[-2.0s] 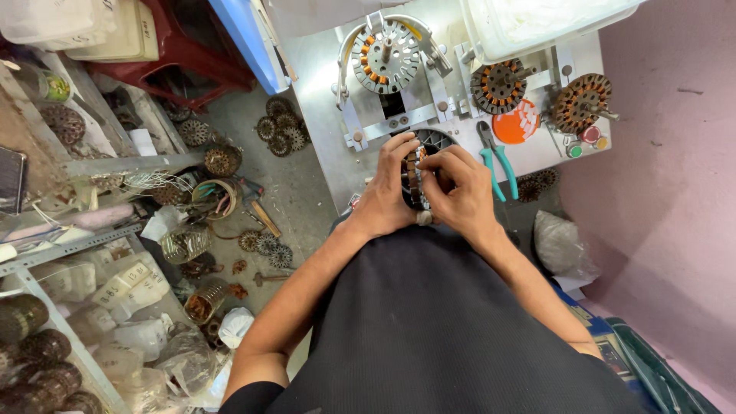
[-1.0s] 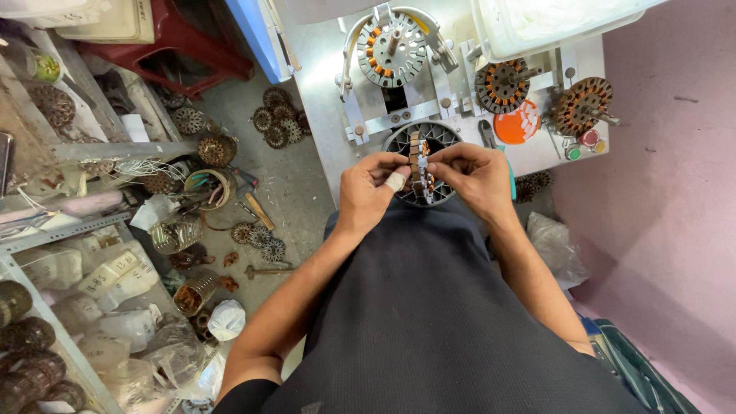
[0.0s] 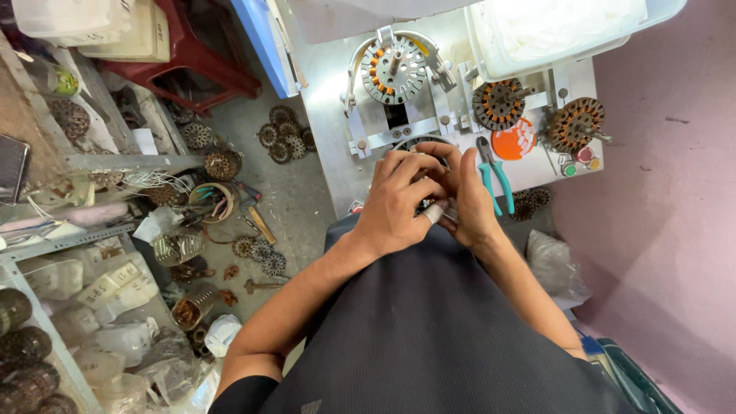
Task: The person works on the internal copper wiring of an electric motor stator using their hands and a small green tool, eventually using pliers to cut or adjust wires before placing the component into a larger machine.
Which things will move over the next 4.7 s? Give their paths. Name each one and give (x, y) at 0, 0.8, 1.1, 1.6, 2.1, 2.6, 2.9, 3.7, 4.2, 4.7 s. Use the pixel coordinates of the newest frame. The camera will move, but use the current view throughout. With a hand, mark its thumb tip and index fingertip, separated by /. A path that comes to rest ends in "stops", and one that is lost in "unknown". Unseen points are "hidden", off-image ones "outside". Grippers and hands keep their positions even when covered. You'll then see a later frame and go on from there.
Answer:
copper-wound motor stator: (430, 195) (414, 182) (414, 182) (414, 182) (414, 182) (419, 185) (416, 181) (411, 175) (413, 178) (415, 181)
small white insulation piece: hidden (440, 197) (418, 184) (425, 181) (426, 170) (424, 173) (423, 173) hidden hidden hidden
left hand: (440, 205)/(442, 197) (428, 198)/(430, 190) (410, 186)/(411, 170) (417, 188)/(416, 181) (419, 184)/(419, 167) (437, 214)/(416, 147) (436, 214)/(414, 149) (406, 184)/(403, 169) (401, 185)/(406, 177) (430, 202)/(428, 182)
right hand: (475, 148)/(424, 150) (472, 156)/(425, 162) (425, 195)/(425, 190) (434, 188)/(437, 179) (434, 178)/(435, 163) (431, 173)/(432, 168) (429, 174)/(431, 167) (429, 182)/(431, 166) (420, 179)/(421, 176) (477, 146)/(430, 150)

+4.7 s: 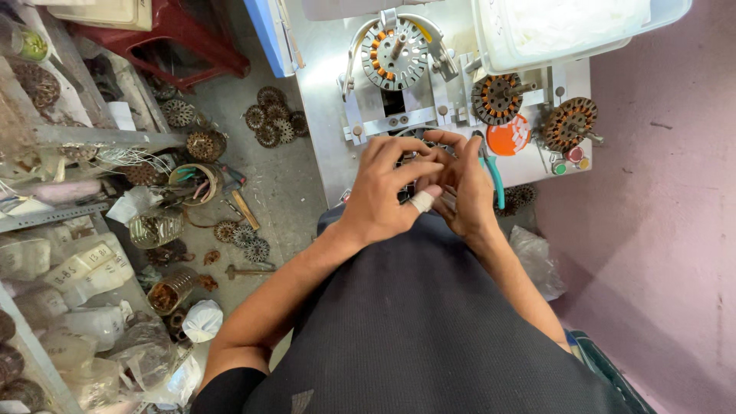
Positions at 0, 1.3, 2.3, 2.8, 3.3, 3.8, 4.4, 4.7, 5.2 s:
copper-wound motor stator: (411, 173) (411, 173) (424, 169) (421, 162) (422, 166) (424, 168) (435, 154) stops
small white insulation piece: hidden (431, 174) (427, 150) (425, 161) (423, 171) hidden hidden hidden hidden
small white insulation piece: hidden hidden hidden hidden hidden hidden hidden (446, 184) (436, 173)
left hand: (432, 193)/(432, 173) (422, 178)/(422, 171) (435, 209)/(418, 133) (424, 202)/(422, 139) (406, 175)/(408, 162) (408, 175)/(411, 167) (447, 214)/(455, 203) (433, 177)/(437, 172) (428, 185)/(430, 172)
right hand: (482, 137)/(433, 139) (439, 175)/(442, 171) (433, 154)/(436, 142) (426, 173)/(426, 162) (436, 173)/(437, 165) (427, 175)/(428, 169) (487, 143)/(432, 147) (475, 157)/(450, 150) (438, 181)/(447, 172)

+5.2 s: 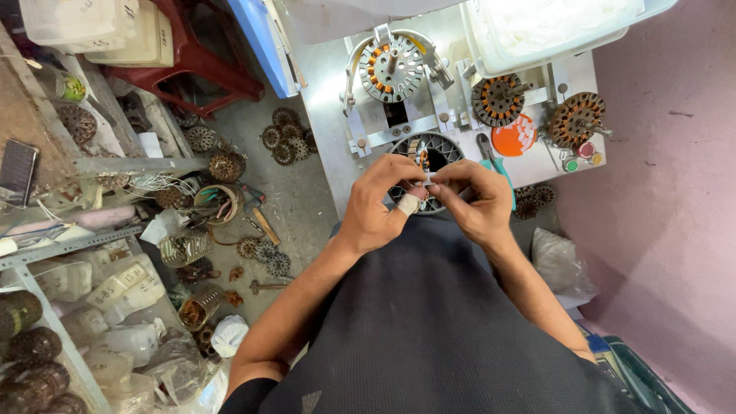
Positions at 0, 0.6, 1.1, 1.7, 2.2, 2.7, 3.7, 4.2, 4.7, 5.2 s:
small white insulation piece: hidden hidden hidden hidden hidden hidden hidden (424, 181) (428, 182) (433, 166)
left hand: (420, 192)/(419, 178) (413, 188)/(410, 186) (432, 216)/(424, 140) (421, 215)/(416, 141) (399, 173)/(404, 167) (424, 193)/(428, 179) (425, 186)/(426, 178) (416, 188)/(420, 176) (418, 190)/(418, 182) (431, 200)/(415, 138)
right hand: (432, 187)/(439, 177) (423, 187)/(425, 175) (427, 165)/(429, 156) (427, 167)/(429, 157) (424, 174)/(426, 167) (461, 153)/(440, 134) (436, 177)/(431, 155) (432, 186)/(434, 178) (436, 188)/(438, 183) (438, 173)/(441, 158)

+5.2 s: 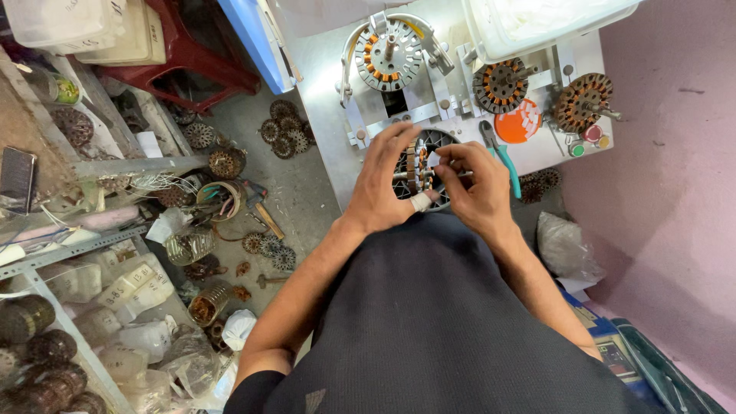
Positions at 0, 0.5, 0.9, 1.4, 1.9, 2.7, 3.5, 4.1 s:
small white insulation piece: (434, 160) (421, 155) (425, 161) (430, 168) (425, 179) (425, 170) hidden hidden
left hand: (433, 194)/(414, 132) (437, 219)/(421, 139) (442, 217)/(424, 134) (413, 191)/(407, 174) (420, 192)/(417, 180) (412, 175)/(406, 163) (404, 172)/(407, 165) (405, 165)/(408, 161)
right hand: (440, 166)/(441, 151) (426, 160)/(430, 154) (428, 167)/(426, 157) (434, 170)/(440, 159) (436, 183)/(435, 175) (431, 172)/(430, 162) (430, 171)/(432, 160) (432, 165)/(433, 158)

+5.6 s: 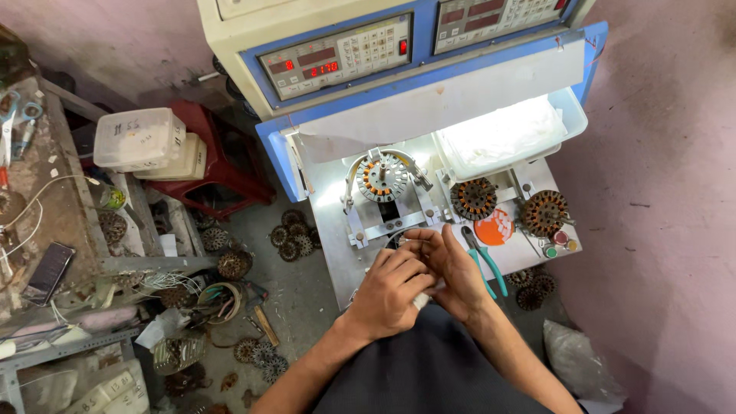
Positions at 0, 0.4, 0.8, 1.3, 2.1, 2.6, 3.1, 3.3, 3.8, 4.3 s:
copper-wound motor stator: hidden (409, 260) (409, 260) (409, 260) (410, 270) (412, 268) (411, 272) (415, 272) (421, 274) (399, 267)
left hand: (426, 292)/(431, 279) (406, 270)/(405, 267) (405, 266)/(403, 261) (403, 273)/(402, 265) (428, 305)/(405, 239) (428, 305)/(404, 239) (429, 307)/(405, 240) (429, 307)/(407, 240) (429, 307)/(410, 240) (418, 293)/(384, 236)
right hand: (450, 223)/(410, 235) (418, 268)/(420, 263) (418, 269)/(419, 261) (416, 270)/(419, 268) (417, 260)/(417, 252) (417, 270)/(417, 253) (418, 268)/(420, 264) (420, 267)/(422, 262) (424, 265)/(426, 261) (426, 281)/(432, 271)

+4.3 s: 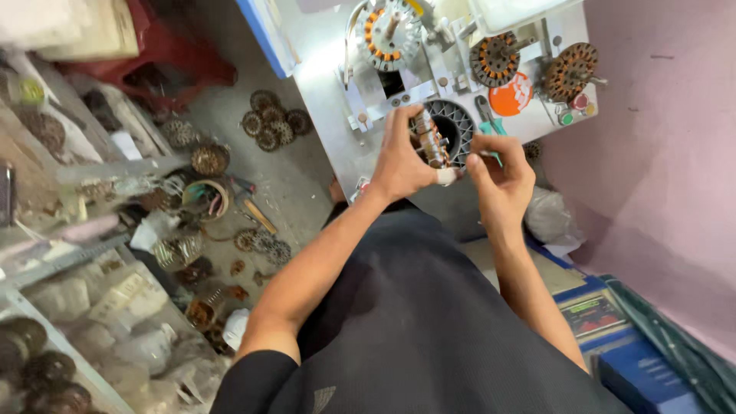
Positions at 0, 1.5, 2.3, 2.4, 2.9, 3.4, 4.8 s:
copper-wound motor stator: (430, 140) (466, 231) (512, 184) (512, 184) (512, 184) hidden hidden
copper-wound motor stator: (495, 60) (495, 60) (495, 60) (495, 60) (495, 60) (485, 20) (443, 115)
left hand: (461, 173)/(420, 103) (416, 171)/(419, 164) (429, 171)/(427, 162) (427, 179)/(423, 170) (443, 182)/(442, 172) (494, 190)/(501, 169) (403, 147)/(401, 143)
right hand: (471, 158)/(477, 145) (476, 223)/(476, 223) (482, 194)/(472, 196) (471, 201)/(463, 208) (525, 172)/(517, 176) (509, 14)/outside (447, 130)/(456, 104)

